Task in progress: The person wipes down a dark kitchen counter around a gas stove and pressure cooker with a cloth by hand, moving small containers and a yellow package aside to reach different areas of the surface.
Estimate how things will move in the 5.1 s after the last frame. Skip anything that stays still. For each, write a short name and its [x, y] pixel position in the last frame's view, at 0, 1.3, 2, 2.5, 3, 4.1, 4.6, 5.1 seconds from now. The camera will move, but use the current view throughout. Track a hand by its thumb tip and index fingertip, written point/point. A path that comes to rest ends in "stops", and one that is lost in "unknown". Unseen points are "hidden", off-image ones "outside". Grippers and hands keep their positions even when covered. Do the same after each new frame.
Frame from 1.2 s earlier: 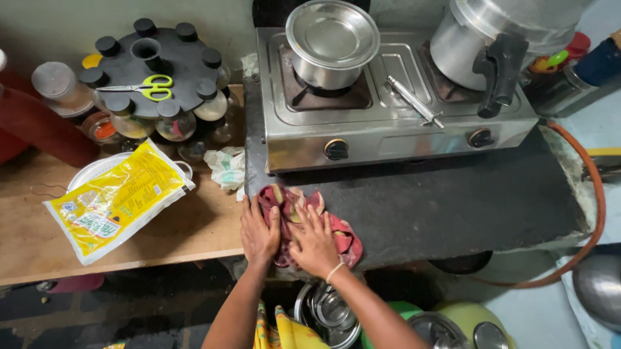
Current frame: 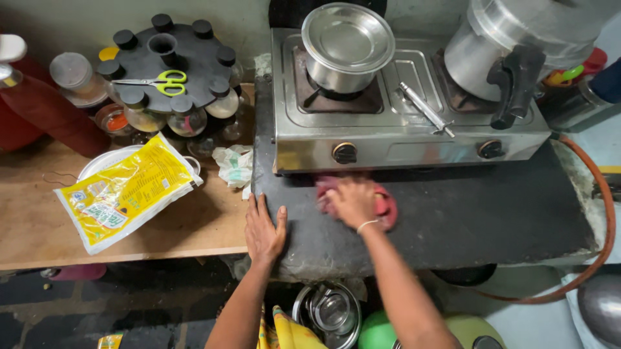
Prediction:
red checked cloth: [359, 201] [280, 158] [399, 196] [357, 141] [399, 186] [375, 176] [445, 176] [382, 178]
right hand: [330, 194]/[341, 183] [273, 177]/[258, 164] [390, 199]/[390, 183] [358, 159]/[350, 140] [395, 199]/[399, 184] [345, 185]/[359, 180] [431, 168]/[446, 160] [377, 193]/[380, 174]

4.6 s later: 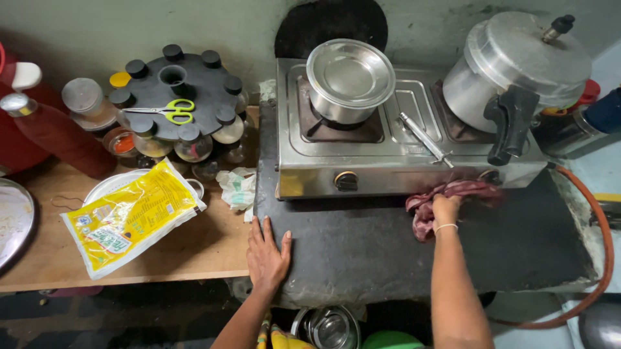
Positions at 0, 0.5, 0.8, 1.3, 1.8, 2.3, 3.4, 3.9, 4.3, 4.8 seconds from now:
red checked cloth: [446, 202] [384, 207] [411, 176] [268, 197] [330, 167] [344, 162] [329, 169] [300, 119] [308, 188] [435, 243]
right hand: [432, 194]/[447, 186] [380, 221]/[383, 203] [387, 179]/[386, 155] [278, 201]/[260, 185] [302, 168]/[302, 156] [315, 162]/[315, 154] [304, 172]/[304, 160] [276, 119]/[287, 107] [297, 183]/[304, 178] [404, 235]/[431, 225]

